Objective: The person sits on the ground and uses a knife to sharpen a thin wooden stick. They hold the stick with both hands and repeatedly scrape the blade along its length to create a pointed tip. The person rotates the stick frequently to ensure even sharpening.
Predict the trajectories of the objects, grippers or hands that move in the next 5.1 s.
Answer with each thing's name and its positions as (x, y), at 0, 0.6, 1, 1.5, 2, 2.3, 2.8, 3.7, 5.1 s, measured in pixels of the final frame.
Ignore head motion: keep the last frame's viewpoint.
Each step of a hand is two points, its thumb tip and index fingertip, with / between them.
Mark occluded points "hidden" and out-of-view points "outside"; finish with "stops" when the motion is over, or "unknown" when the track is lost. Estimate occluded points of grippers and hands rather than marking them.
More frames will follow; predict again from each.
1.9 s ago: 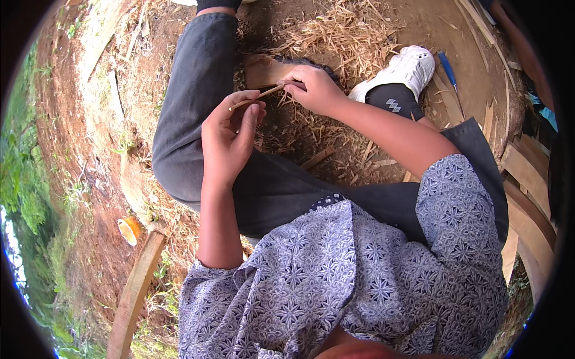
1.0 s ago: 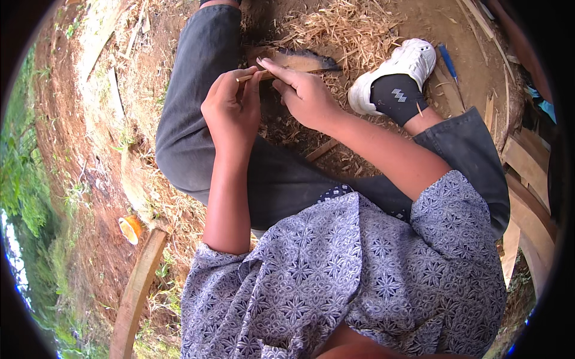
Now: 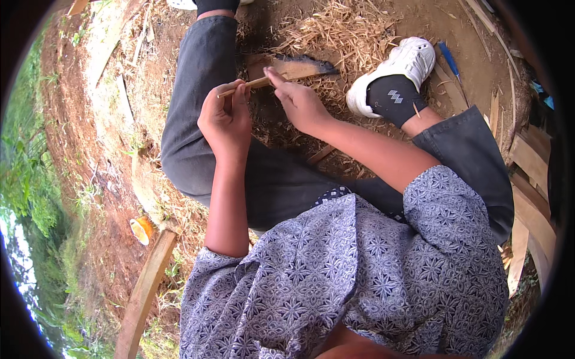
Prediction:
thin wooden stick: (252, 84) (254, 85) (256, 85) (261, 85) (259, 82) (252, 82) (254, 94) (249, 97) (253, 89)
small folded piece of sandpaper: (272, 77) (274, 76) (265, 77) (278, 78) (282, 80) (284, 81) (276, 80) (259, 86) (281, 76)
left hand: (242, 87)/(241, 85) (243, 89)/(243, 86) (241, 88)/(242, 84) (244, 87)/(244, 84) (251, 85)/(249, 83) (241, 81)/(240, 80) (248, 99)/(245, 96) (250, 98)/(248, 93) (246, 92)/(245, 102)
right hand: (277, 95)/(266, 71) (278, 90)/(267, 70) (275, 93)/(263, 70) (282, 91)/(273, 70) (282, 121)/(269, 99) (293, 85)/(285, 70) (273, 83)/(272, 77) (258, 83)/(267, 92) (273, 76)/(267, 67)

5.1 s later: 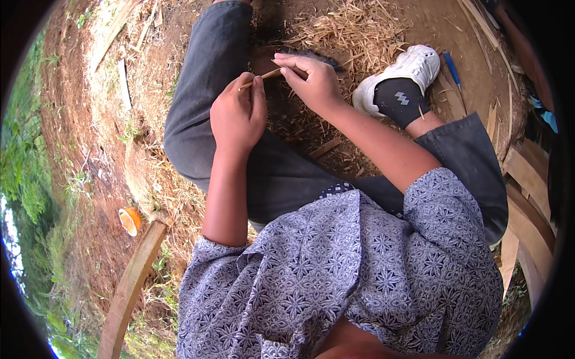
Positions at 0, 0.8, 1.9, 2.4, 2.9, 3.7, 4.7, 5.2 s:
small folded piece of sandpaper: (292, 68) (275, 74) (262, 75) hidden hidden hidden hidden hidden
right hand: (284, 67)/(280, 58) (281, 86)/(268, 65) (278, 84)/(264, 62) (282, 84)/(269, 60) (291, 86)/(279, 67) (286, 83)/(272, 64) (282, 85)/(266, 63) (275, 83)/(260, 65)

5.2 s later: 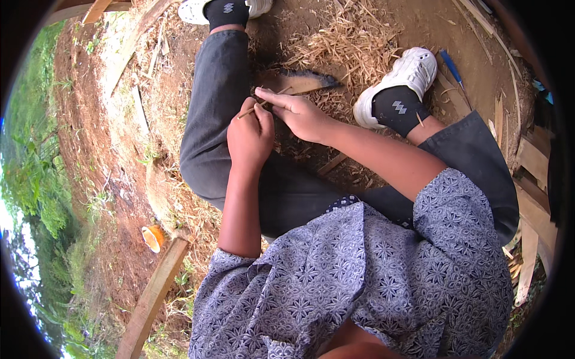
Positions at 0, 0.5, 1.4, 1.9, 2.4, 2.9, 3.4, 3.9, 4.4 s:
small folded piece of sandpaper: hidden (290, 91) (270, 104) hidden hidden hidden hidden hidden hidden
right hand: (278, 106)/(263, 89) (286, 97)/(280, 78) (283, 110)/(267, 92) (281, 110)/(265, 92) (284, 108)/(270, 88) (287, 112)/(269, 91) (286, 112)/(273, 88) (290, 108)/(282, 86) (293, 109)/(283, 85)

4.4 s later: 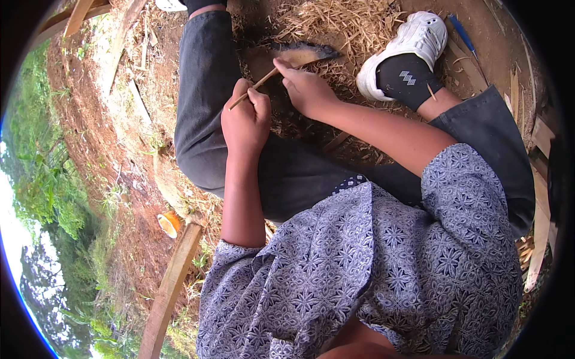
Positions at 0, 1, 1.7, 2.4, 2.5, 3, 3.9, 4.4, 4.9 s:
left hand: (253, 88)/(252, 98) (248, 79)/(254, 91) (252, 77)/(256, 93) (251, 77)/(255, 89) (250, 78)/(254, 89) (246, 77)/(251, 96) (250, 78)/(256, 90) (255, 77)/(260, 92) (258, 78)/(262, 90)
right hand: (289, 85)/(274, 61) (281, 77)/(267, 56) (281, 75)/(265, 55) (275, 79)/(259, 59) (275, 78)/(260, 59) (272, 74)/(256, 56) (283, 76)/(269, 51) (287, 77)/(277, 49) (283, 82)/(265, 54)

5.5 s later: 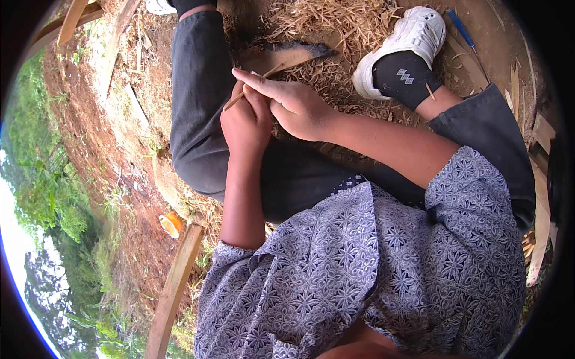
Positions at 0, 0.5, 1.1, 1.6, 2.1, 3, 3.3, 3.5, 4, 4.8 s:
thin wooden stick: (252, 86) (255, 83) (264, 75) (266, 72) (264, 74) (256, 80) (253, 82) (252, 83) (247, 86) (251, 83)
small folded piece of sandpaper: (256, 77) (287, 65) (294, 51) (294, 54) (291, 55) (277, 68) (266, 70) (257, 73) (255, 78) (258, 71)
left hand: (251, 85)/(256, 96) (254, 81)/(258, 95) (258, 74)/(261, 86) (261, 73)/(263, 79) (255, 74)/(261, 78) (251, 78)/(257, 90) (250, 78)/(256, 91) (251, 80)/(257, 92) (248, 80)/(255, 91) (251, 80)/(256, 85)
right hand: (273, 89)/(253, 60) (286, 75)/(279, 55) (300, 54)/(298, 52) (310, 60)/(310, 47) (294, 64)/(290, 51) (276, 70)/(273, 66) (274, 68)/(274, 66) (268, 69)/(269, 73) (261, 75)/(262, 81) (265, 71)/(268, 73)

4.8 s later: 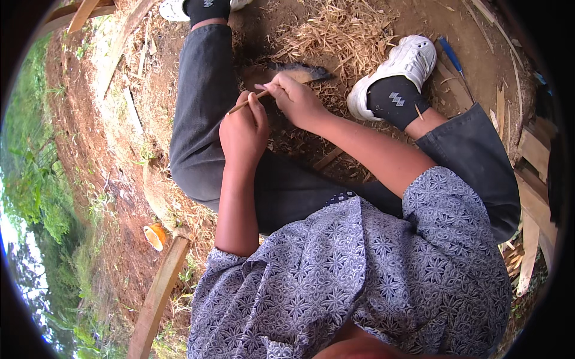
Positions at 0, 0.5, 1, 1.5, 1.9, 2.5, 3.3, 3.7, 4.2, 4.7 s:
thin wooden stick: (254, 99) (262, 98) (258, 99) (254, 103) (261, 102) (268, 101) (251, 103) (249, 105) (256, 102) (253, 99)
left hand: (255, 95)/(259, 101) (260, 96)/(261, 103) (259, 96)/(260, 106) (259, 99)/(260, 108) (259, 99)/(261, 108) (263, 97)/(265, 104) (254, 96)/(256, 106) (254, 99)/(257, 109) (258, 95)/(257, 107) (245, 106)/(243, 100)

